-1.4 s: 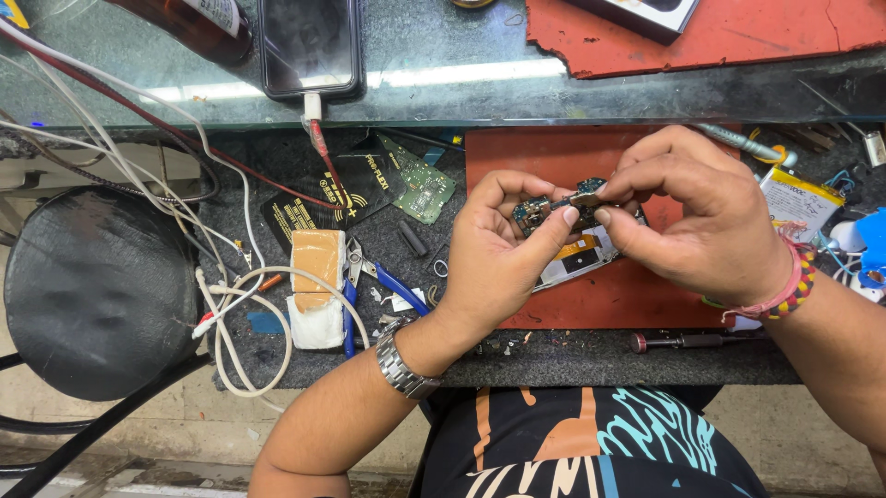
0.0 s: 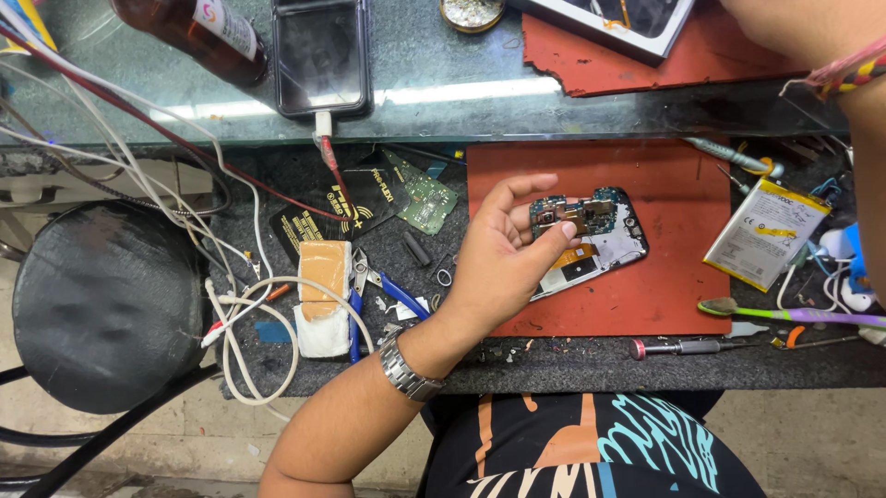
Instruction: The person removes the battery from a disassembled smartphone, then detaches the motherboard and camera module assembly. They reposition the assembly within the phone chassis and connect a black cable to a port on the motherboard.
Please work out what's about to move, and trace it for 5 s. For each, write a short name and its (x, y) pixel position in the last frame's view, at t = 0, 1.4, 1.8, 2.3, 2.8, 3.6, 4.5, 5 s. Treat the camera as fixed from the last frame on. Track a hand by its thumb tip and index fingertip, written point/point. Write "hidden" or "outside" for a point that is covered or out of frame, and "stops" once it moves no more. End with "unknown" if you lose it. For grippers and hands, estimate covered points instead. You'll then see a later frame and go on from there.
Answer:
blue phone motherboard with camera module: (573, 217) (569, 243) (562, 244) (558, 244) (568, 234) (584, 229) (588, 226) (591, 233)
left hand: (567, 229)/(556, 185) (579, 250)/(587, 195) (576, 247)/(585, 197) (575, 249)/(584, 203) (573, 240)/(578, 197) (575, 248)/(586, 194) (562, 225)/(551, 175) (569, 232)/(561, 184)

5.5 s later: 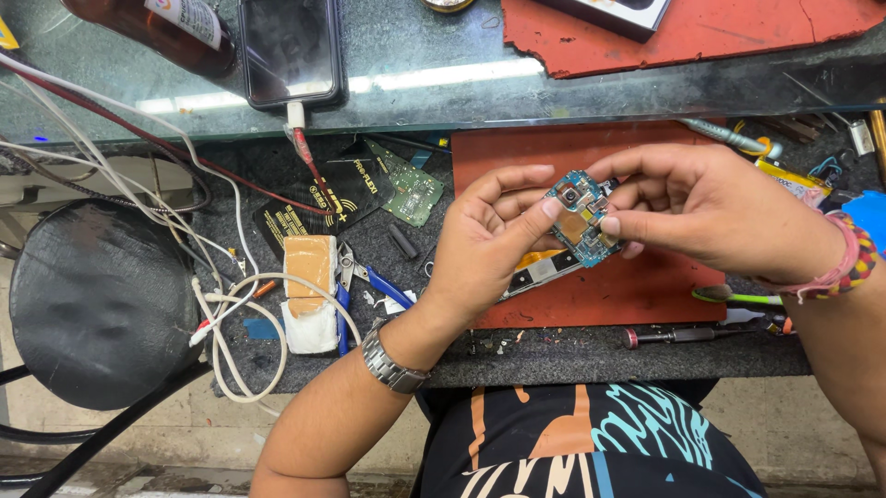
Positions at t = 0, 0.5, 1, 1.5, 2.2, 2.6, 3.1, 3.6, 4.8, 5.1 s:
blue phone motherboard with camera module: (583, 217) (581, 209) (581, 206) (583, 202) (576, 198) (579, 202) (577, 202) (568, 196) (570, 201) (563, 205)
left hand: (547, 208)/(550, 174) (537, 196)/(547, 176) (535, 198)/(545, 171) (563, 225)/(576, 181) (559, 219)/(572, 179) (570, 230)/(583, 186) (563, 228)/(577, 185) (539, 207)/(542, 186) (564, 229)/(570, 190) (559, 232)/(563, 200)
right hand: (616, 223)/(586, 184) (629, 200)/(602, 173) (632, 212)/(602, 181) (639, 184)/(618, 157) (620, 207)/(617, 184) (607, 218)/(608, 196) (611, 215)/(621, 200) (674, 167)/(669, 145) (584, 213)/(602, 194) (589, 219)/(613, 201)

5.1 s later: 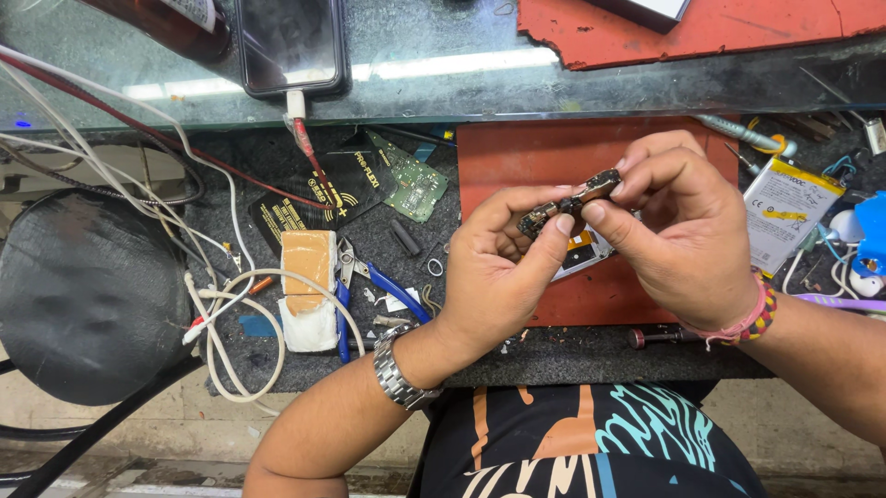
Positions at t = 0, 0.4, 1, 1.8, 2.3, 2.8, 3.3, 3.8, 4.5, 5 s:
blue phone motherboard with camera module: (570, 202) (572, 206) (571, 209) (552, 222) (553, 226) (562, 219) (576, 215) (576, 216) (571, 200) (607, 222)
left hand: (566, 229)/(570, 196) (569, 230)/(573, 195) (573, 237)/(573, 197) (558, 236)/(559, 209) (558, 241)/(558, 214) (559, 234)/(561, 202) (577, 244)/(576, 198) (576, 242)/(579, 201) (558, 216)/(534, 143) (578, 235)/(562, 158)
right hand: (596, 216)/(622, 198) (593, 217)/(631, 196) (591, 220)/(628, 193) (588, 249)/(616, 225) (590, 256)/(614, 237) (594, 241)/(628, 207) (593, 229)/(627, 177) (596, 229)/(624, 184) (612, 206)/(599, 181) (658, 229)/(644, 218)

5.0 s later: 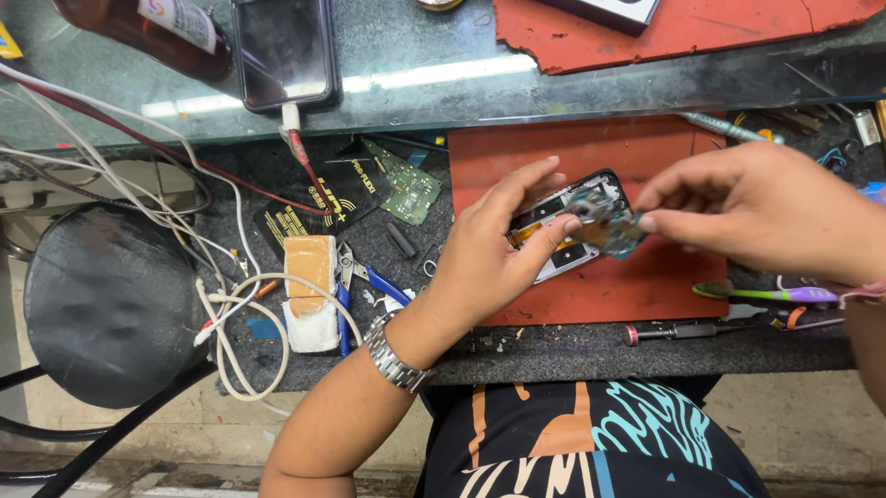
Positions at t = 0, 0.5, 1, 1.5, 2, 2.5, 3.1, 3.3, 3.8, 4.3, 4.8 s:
blue phone motherboard with camera module: (604, 221) (608, 198) (601, 208) (600, 208) (603, 208) (602, 209) (614, 212) (609, 236) (604, 234) (584, 201) (581, 201)
open smartphone chassis with orange flex cables: (556, 238) (567, 237) (566, 238) (566, 241) (566, 242) (568, 245) (576, 245) (575, 272) (574, 273) (571, 260) (572, 263)
left hand: (572, 234)/(553, 160) (568, 286)/(565, 174) (567, 279)/(568, 170) (569, 279)/(570, 171) (571, 278)/(572, 169) (570, 277)/(574, 169) (587, 285)/(579, 172) (589, 267)/(576, 184) (575, 250)/(583, 227) (565, 226)/(569, 201) (571, 235)/(572, 198)
right hand: (654, 227)/(642, 217) (651, 207)/(645, 205) (644, 218)/(639, 213) (639, 219)/(635, 219) (642, 220)/(636, 221) (633, 224)/(636, 227) (636, 210)/(619, 197) (636, 228)/(615, 211) (631, 226)/(615, 202) (602, 234)/(599, 183) (605, 232)/(594, 184)

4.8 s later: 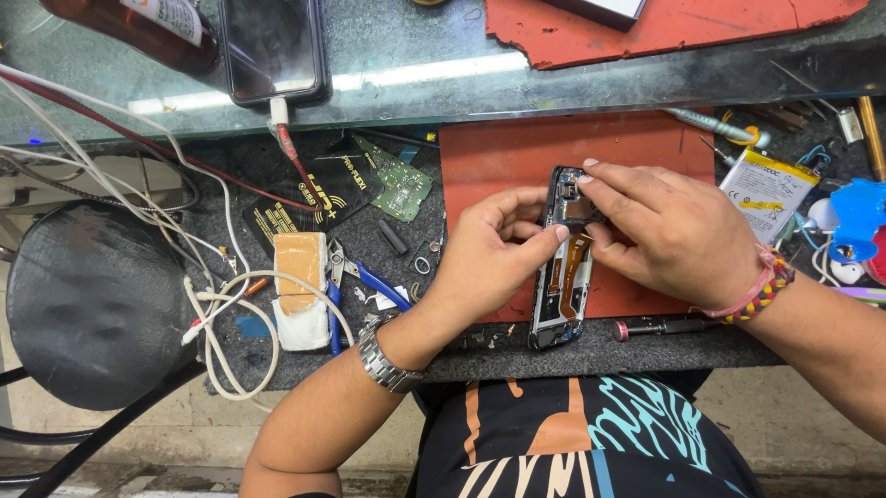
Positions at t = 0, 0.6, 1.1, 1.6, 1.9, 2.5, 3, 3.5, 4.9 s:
open smartphone chassis with orange flex cables: (563, 259) (560, 260) (561, 242) (575, 243) (568, 241) (559, 259) stops
left hand: (562, 231)/(563, 195) (556, 235)/(556, 202) (535, 218)/(538, 188) (548, 223)/(550, 189) (545, 217)/(546, 176) (557, 230)/(545, 175) (557, 239)/(544, 170) (554, 232)/(540, 165) (552, 233)/(526, 155)
right hand: (596, 228)/(585, 181) (589, 230)/(580, 186) (638, 191)/(622, 145) (609, 211)/(599, 162) (594, 218)/(596, 154) (592, 238)/(592, 182) (589, 240)/(592, 185) (613, 213)/(608, 171) (602, 223)/(600, 195)

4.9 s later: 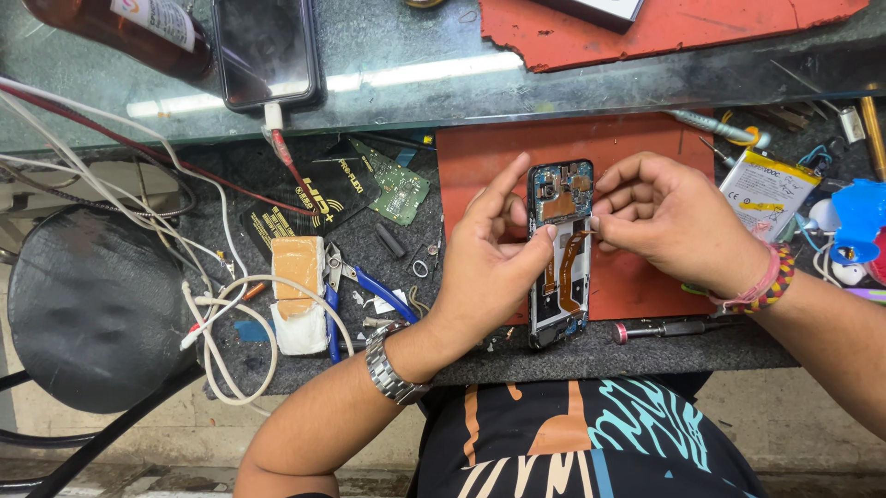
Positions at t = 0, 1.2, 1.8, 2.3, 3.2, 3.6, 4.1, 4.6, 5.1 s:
blue phone motherboard with camera module: (562, 192) (566, 200) (564, 197) (568, 204) (536, 179) (545, 182) (564, 188) (564, 190) (557, 197)
open smartphone chassis with orange flex cables: (561, 255) (565, 259) (562, 257) (567, 261) (540, 237) (544, 240) (557, 245) (557, 246) (551, 253)
left hand: (551, 234)/(524, 156) (563, 246)/(545, 166) (561, 244)/(542, 159) (567, 249)/(552, 163) (518, 209)/(508, 144) (520, 214)/(513, 142) (535, 226)/(528, 142) (533, 224)/(536, 147) (532, 230)/(532, 156)
right hand: (601, 224)/(599, 195) (604, 223)/(604, 204) (599, 215)/(597, 202) (603, 217)/(601, 198) (621, 247)/(605, 223) (607, 255)/(593, 230) (617, 234)/(607, 225) (621, 219)/(615, 197) (595, 232)/(589, 177)

